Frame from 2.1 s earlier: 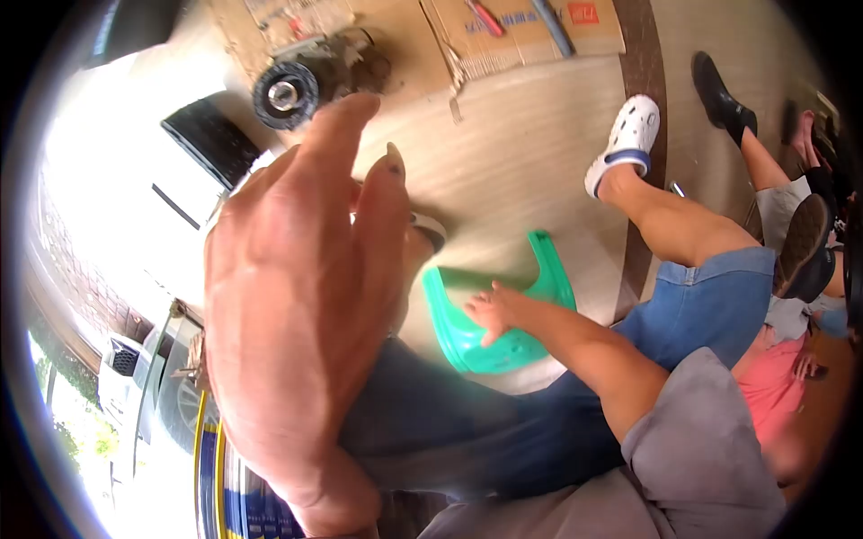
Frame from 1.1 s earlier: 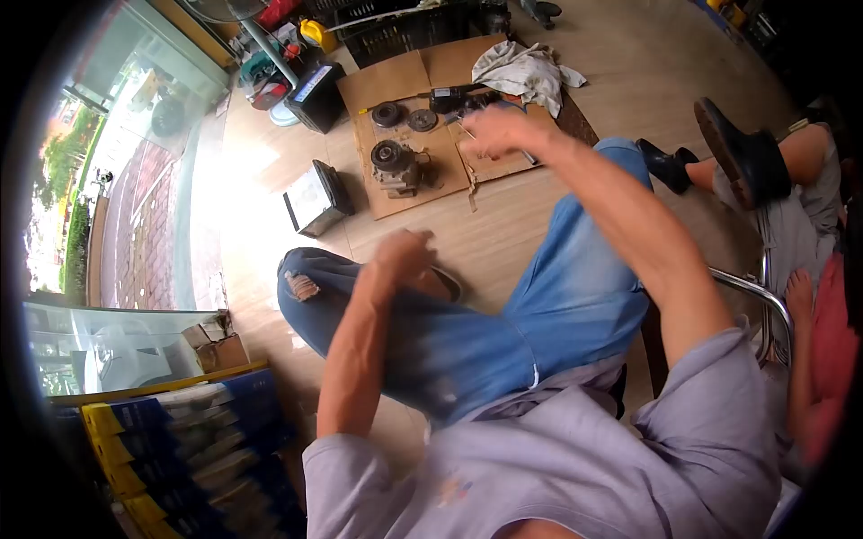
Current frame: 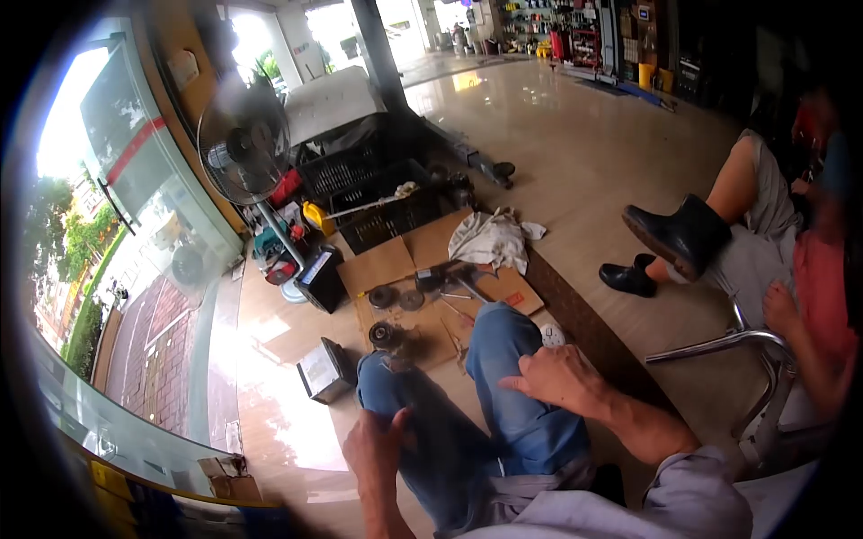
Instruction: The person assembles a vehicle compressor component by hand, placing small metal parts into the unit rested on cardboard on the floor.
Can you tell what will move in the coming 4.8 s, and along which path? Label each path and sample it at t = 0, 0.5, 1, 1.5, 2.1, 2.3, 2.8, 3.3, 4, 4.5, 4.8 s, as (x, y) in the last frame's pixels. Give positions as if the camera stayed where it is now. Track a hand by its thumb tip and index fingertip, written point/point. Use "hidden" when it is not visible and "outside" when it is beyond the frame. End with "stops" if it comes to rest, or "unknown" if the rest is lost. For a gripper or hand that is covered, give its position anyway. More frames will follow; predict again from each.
small metal socket wrench: (453, 295) (453, 295) (453, 295) (453, 295) (453, 295) (453, 295) (453, 295) (449, 296) (403, 312) (390, 323) (386, 330)
left hand: (400, 413)/(377, 426) (399, 430)/(380, 436) (416, 439)/(407, 449) (429, 507)/(418, 508) (419, 390)/(402, 389) (447, 366)/(438, 361) (417, 360)/(416, 358) (406, 345)/(407, 341) (445, 381)/(446, 382) (442, 393)/(447, 382) (451, 385)/(456, 374)
right hand: (508, 380)/(536, 375) (521, 391)/(537, 388) (535, 398)/(552, 386) (587, 453)/(603, 451) (468, 277)/(481, 276) (438, 232)/(444, 231) (457, 307)/(461, 308) (458, 304)/(459, 298) (398, 321)/(406, 325) (386, 328)/(393, 329) (384, 333)/(388, 331)

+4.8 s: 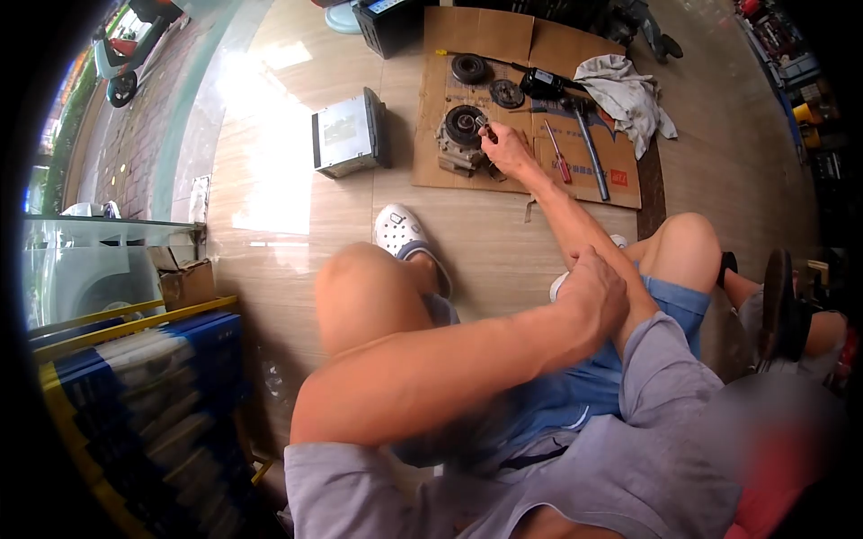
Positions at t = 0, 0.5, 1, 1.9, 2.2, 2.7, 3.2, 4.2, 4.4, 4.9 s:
left hand: (590, 315)/(596, 293) (559, 299)/(567, 277) (557, 301)/(564, 278) (564, 289)/(564, 253) (556, 289)/(559, 242) (569, 283)/(566, 266) (566, 274)/(560, 267) (580, 265)/(573, 258) (581, 254)/(575, 246) (563, 262)/(565, 256)
right hand: (484, 134)/(488, 133) (485, 121)/(482, 110) (478, 115)/(480, 130) (501, 113)/(489, 115) (478, 120)/(474, 123) (503, 106)/(488, 111) (490, 110)/(487, 104) (505, 109)/(491, 115) (485, 115)/(481, 124) (493, 117)/(484, 123)

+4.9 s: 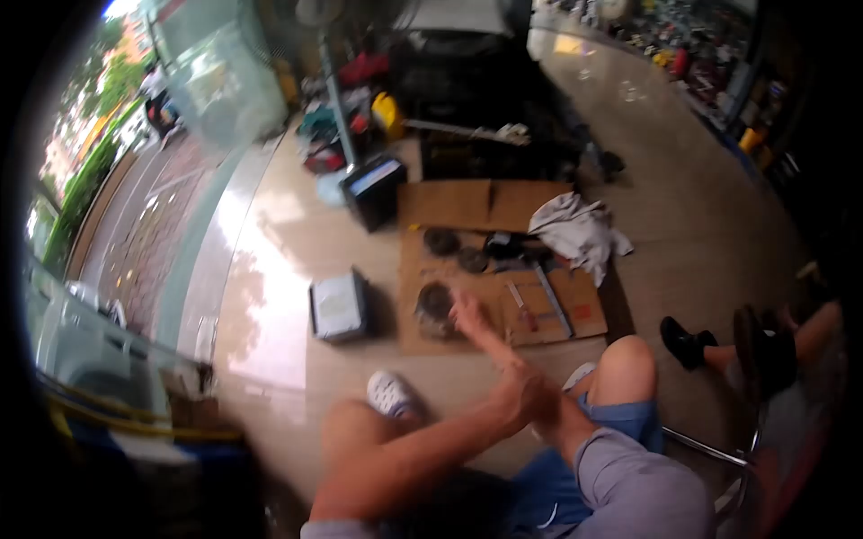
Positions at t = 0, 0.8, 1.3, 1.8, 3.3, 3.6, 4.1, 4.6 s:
left hand: (524, 402)/(526, 397) (510, 344)/(508, 339) (482, 316)/(485, 307) (550, 355)/(548, 351) (571, 363)/(572, 354) (565, 382)/(564, 386) (553, 385)/(561, 384) (548, 382)/(549, 380)
right hand: (455, 292)/(449, 297) (456, 300)/(453, 290) (452, 295)/(450, 285) (440, 300)/(443, 286) (450, 285)/(446, 280) (454, 282)/(450, 293) (458, 283)/(453, 291) (458, 282)/(451, 281)

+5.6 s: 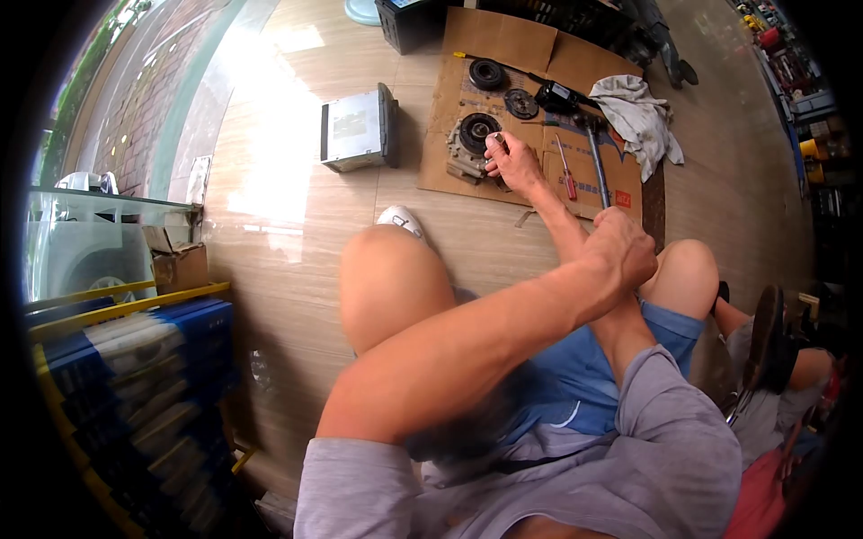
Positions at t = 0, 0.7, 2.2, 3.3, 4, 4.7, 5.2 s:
small metal socket wrench: (500, 141) (488, 134) (480, 131) (484, 135) (490, 132) (486, 131) (493, 136)
left hand: (615, 269)/(618, 270) (626, 264)/(621, 267) (610, 250)/(609, 250) (607, 256)/(607, 249) (606, 249)/(606, 243) stops
right hand: (488, 138)/(488, 144) (479, 139)/(482, 133) (478, 137)/(476, 129) (490, 130)/(482, 132) (493, 131)/(490, 129) (485, 130)/(492, 143) (497, 125)/(489, 127)

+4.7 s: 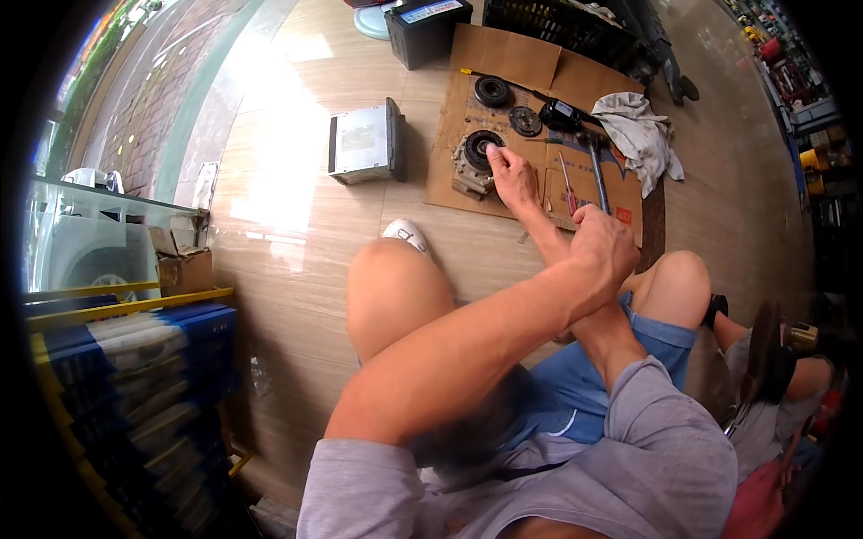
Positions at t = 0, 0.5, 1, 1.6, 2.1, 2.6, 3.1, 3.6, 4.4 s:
right hand: (490, 148)/(496, 161) (502, 144)/(493, 146) (501, 146)/(487, 152) (500, 145)/(491, 143) (483, 153)/(483, 152) (502, 144)/(491, 154) (495, 145)/(487, 141) (487, 152)/(485, 152) (510, 142)/(502, 137)

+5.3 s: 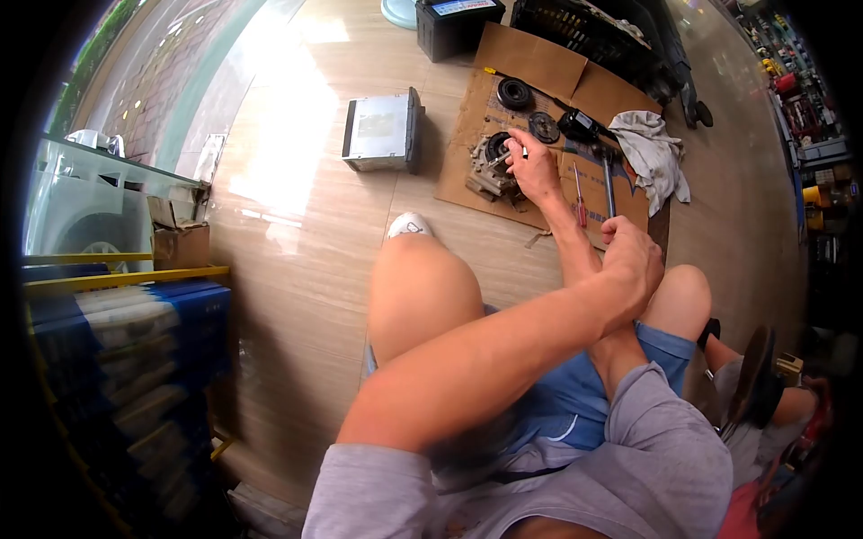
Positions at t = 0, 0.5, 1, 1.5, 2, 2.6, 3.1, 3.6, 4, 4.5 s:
small metal socket wrench: (522, 151) (498, 150) hidden hidden hidden hidden hidden hidden hidden hidden
metal compressor with black pulley: (495, 164) (489, 165) (515, 161) (521, 166) (519, 167) (526, 162) stops
left hand: (629, 279)/(627, 266) (628, 260)/(625, 246) (632, 245)/(628, 247) (622, 274)/(626, 268) (616, 271)/(616, 268) (619, 262)/(619, 259) (627, 263)/(620, 261) (664, 269)/(677, 240) (656, 298)/(671, 270) (635, 318)/(650, 294)
right hand: (509, 142)/(509, 131) (485, 140)/(486, 133) (490, 147)/(491, 142) (490, 148)/(484, 150) (504, 139)/(491, 140) (500, 140)/(487, 140) (511, 145)/(504, 146) (529, 136)/(527, 139) (529, 139)/(527, 142) (485, 147)/(487, 151)

